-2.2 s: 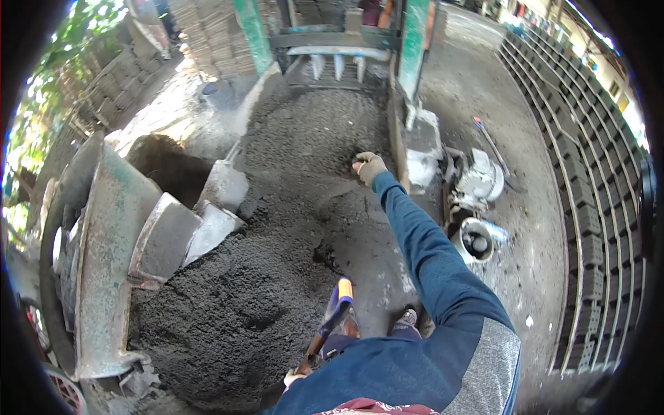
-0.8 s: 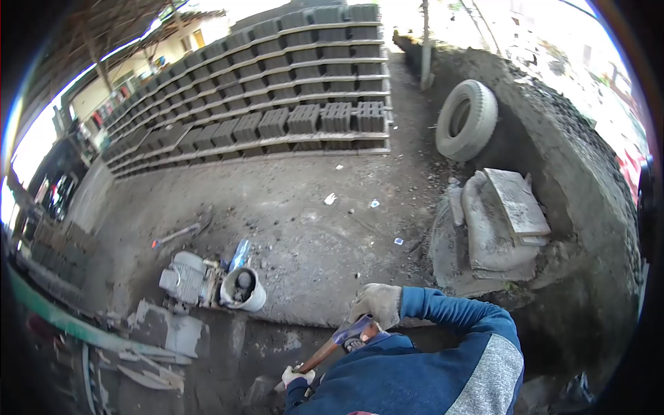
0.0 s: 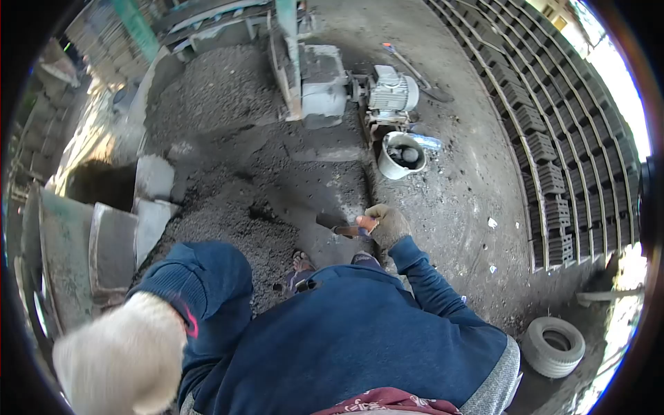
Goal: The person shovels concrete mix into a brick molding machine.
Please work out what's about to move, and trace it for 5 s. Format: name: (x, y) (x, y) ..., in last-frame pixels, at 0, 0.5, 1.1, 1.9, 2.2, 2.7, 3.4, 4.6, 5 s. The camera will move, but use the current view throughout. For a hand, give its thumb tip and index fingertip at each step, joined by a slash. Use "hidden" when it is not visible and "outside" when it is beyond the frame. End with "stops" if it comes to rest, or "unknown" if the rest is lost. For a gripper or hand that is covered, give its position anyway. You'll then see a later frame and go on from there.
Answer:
wooden shovel with blue and orange grip: (344, 229) (334, 220) (336, 213) (320, 257) (297, 209) (244, 120) (293, 212) (246, 100) (275, 131)
right hand: (360, 219)/(368, 220) (349, 202)/(358, 204) (365, 195)/(371, 198) (444, 294)/(442, 289) (415, 305)/(415, 311) (341, 225)/(341, 237) (387, 329)/(386, 329) (323, 203)/(322, 206) unknown

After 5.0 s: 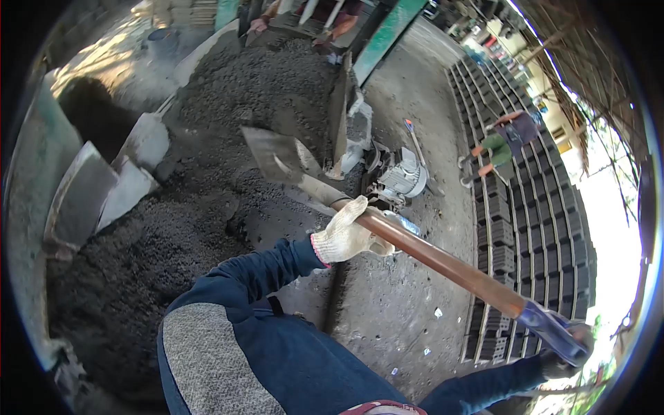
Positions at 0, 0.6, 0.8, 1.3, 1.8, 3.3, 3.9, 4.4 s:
wooden shovel with blue and orange grip: (379, 225) (301, 96) (301, 121) (300, 201) (330, 209) (267, 268) (258, 225) (294, 280)
left hand: (359, 193)/(385, 218) (265, 83)/(283, 94) (281, 90)/(287, 100) (315, 182)/(313, 186) (344, 188)/(349, 196) (261, 258)/(263, 263) (282, 218)/(279, 223) (313, 273)/(314, 277)
right hand: (573, 349)/(579, 329) (457, 111)/(480, 116) (415, 209)/(433, 210) (342, 339)/(344, 337) (405, 321)/(403, 325) (338, 285)/(339, 282) (329, 295)/(328, 297) (377, 338)/(378, 339)

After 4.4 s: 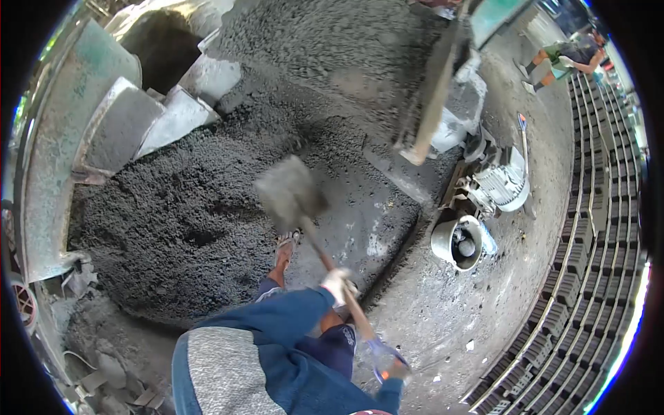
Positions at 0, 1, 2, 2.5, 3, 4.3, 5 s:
wooden shovel with blue and orange grip: (329, 265) (263, 255) (392, 210) (322, 277) (307, 252) (280, 275) (351, 295)
left hand: (350, 270)/(349, 274) (276, 245)/(276, 252) (426, 201)/(421, 220) (341, 281)/(343, 286) (316, 243)/(316, 248) (303, 284)/(299, 291) (352, 317)/(349, 325)
right hand: (388, 362)/(390, 362) (355, 324)/(351, 330) (388, 351)/(405, 347) (380, 366)/(383, 362) (368, 319)/(368, 320) (366, 357)/(366, 360) (344, 348)/(344, 346)

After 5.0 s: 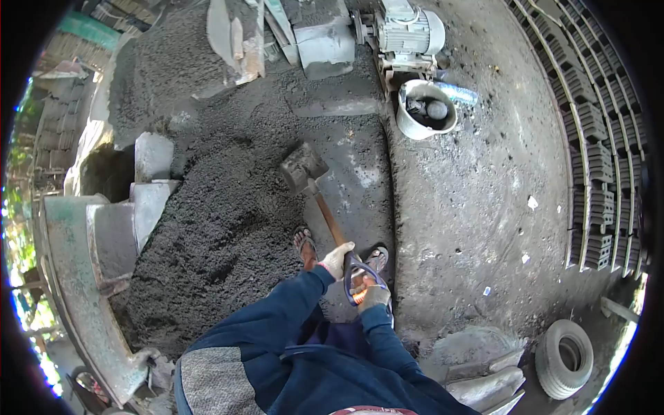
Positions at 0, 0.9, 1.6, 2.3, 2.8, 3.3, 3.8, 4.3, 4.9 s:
wooden shovel with blue and orange grip: (332, 223) (293, 174) (348, 254) (218, 143) (176, 114) (261, 247) (251, 171) (221, 123) (234, 118)
left hand: (351, 244)/(355, 253) (305, 194)/(305, 205) (359, 251)/(361, 254) (214, 118)/(215, 131) (167, 115)/(176, 128) (256, 230)/(264, 239) (233, 200)/(243, 202) (221, 298)/(229, 298) (196, 227)/(206, 227)
right hand: (365, 279)/(365, 278) (315, 220)/(317, 220) (410, 329)/(414, 326) (388, 289)/(400, 283) (328, 262)/(326, 250) (387, 280)/(390, 261) (298, 209)/(310, 199) (230, 127)/(238, 126) (246, 122)/(265, 121)

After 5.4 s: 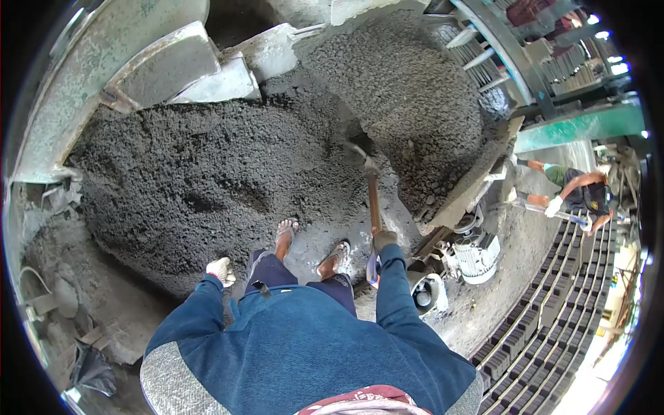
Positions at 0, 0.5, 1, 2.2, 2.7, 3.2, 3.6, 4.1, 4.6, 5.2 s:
wooden shovel with blue and orange grip: (375, 207) (328, 262) (334, 289) (306, 308) (355, 273) (438, 325) (432, 326) (389, 297) (309, 288) (238, 312)
left hand: (229, 260)/(229, 263) (323, 215)/(326, 225) (321, 255)/(321, 262) (315, 297)/(318, 308) (374, 275)/(371, 282) (467, 242)/(449, 255) (440, 281)/(430, 290) (411, 265)/(398, 281) (322, 279)/(320, 298) (221, 272)/(223, 285)
right hand: (370, 230)/(375, 234) (352, 330)/(358, 311) (381, 346)/(384, 342) (344, 375)/(349, 371) (362, 366)/(363, 365) (394, 391)/(397, 394) (385, 384)/(394, 383) (355, 363)/(373, 359) (326, 350)/(329, 349) (305, 367)/(307, 365)

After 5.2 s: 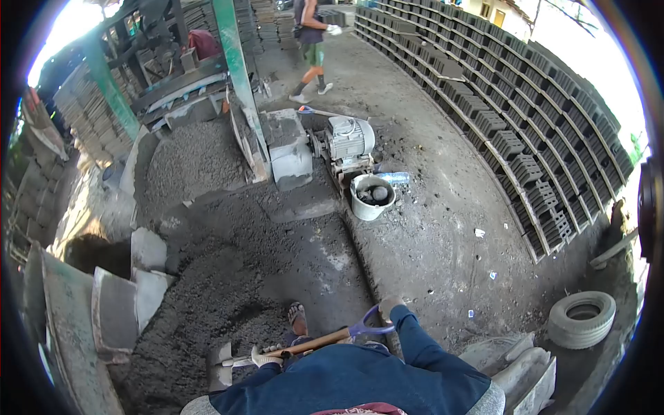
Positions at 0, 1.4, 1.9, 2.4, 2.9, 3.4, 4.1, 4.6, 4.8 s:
wooden shovel with blue and orange grip: (290, 351) (238, 206) (204, 152) (259, 236) (272, 266) (233, 204) (232, 147) (170, 127) (184, 137)
left hand: (252, 347)/(262, 350) (230, 179)/(230, 181) (205, 134)/(205, 139) (247, 218)/(245, 218) (268, 250)/(268, 254) (233, 189)/(232, 193) (218, 136)/(241, 141) (171, 155)/(190, 141) (177, 147)/(189, 145)
right hand: (383, 315)/(384, 313) (366, 291)/(362, 300) (271, 208)/(270, 216) (368, 330)/(367, 334) (396, 380)/(393, 383) (319, 316)/(315, 321) (429, 154)/(450, 149) outside (222, 85)/(225, 76)

